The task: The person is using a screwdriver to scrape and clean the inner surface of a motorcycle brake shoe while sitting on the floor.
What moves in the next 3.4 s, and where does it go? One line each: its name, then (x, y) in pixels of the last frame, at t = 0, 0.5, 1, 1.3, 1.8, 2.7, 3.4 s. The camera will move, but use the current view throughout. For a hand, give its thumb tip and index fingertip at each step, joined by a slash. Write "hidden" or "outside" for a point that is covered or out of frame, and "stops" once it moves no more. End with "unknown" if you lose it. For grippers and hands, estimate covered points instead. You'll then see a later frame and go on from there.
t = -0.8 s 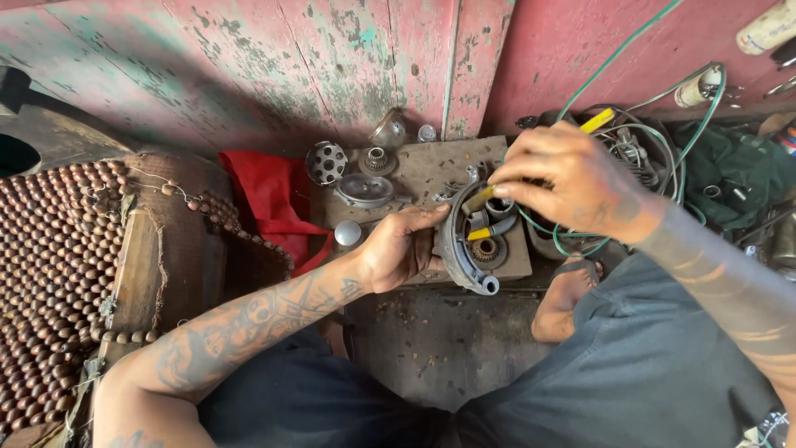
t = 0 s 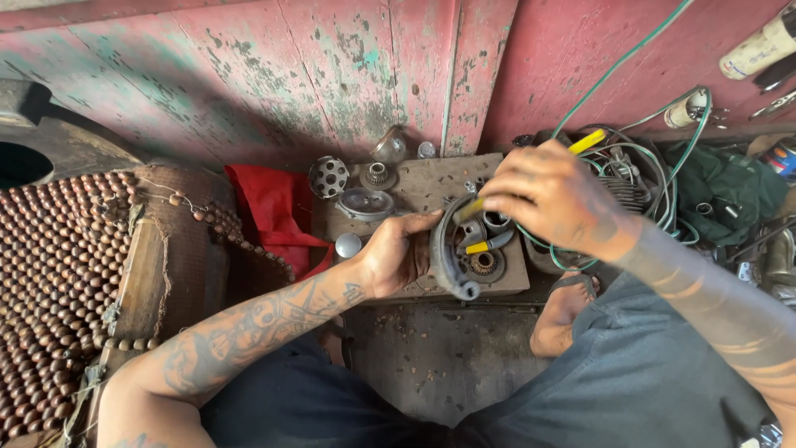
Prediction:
curved grey metal brake shoe: (443, 249) (427, 236) (420, 225) (422, 229) (433, 233) (442, 223) (441, 235)
yellow-handled scraping tool: (532, 173) (528, 169) (539, 170) (565, 157) (566, 172) (550, 156) (540, 176)
left hand: (441, 212)/(460, 219) (428, 201)/(443, 218) (422, 194)/(435, 212) (425, 199)/(443, 214) (431, 203)/(456, 217) (434, 197)/(464, 201) (441, 209)/(465, 219)
right hand: (483, 203)/(486, 195) (491, 202)/(494, 191) (493, 207)/(499, 198) (504, 187)/(510, 181) (504, 189)/(509, 186) (492, 181)/(502, 174) (473, 213)/(494, 207)

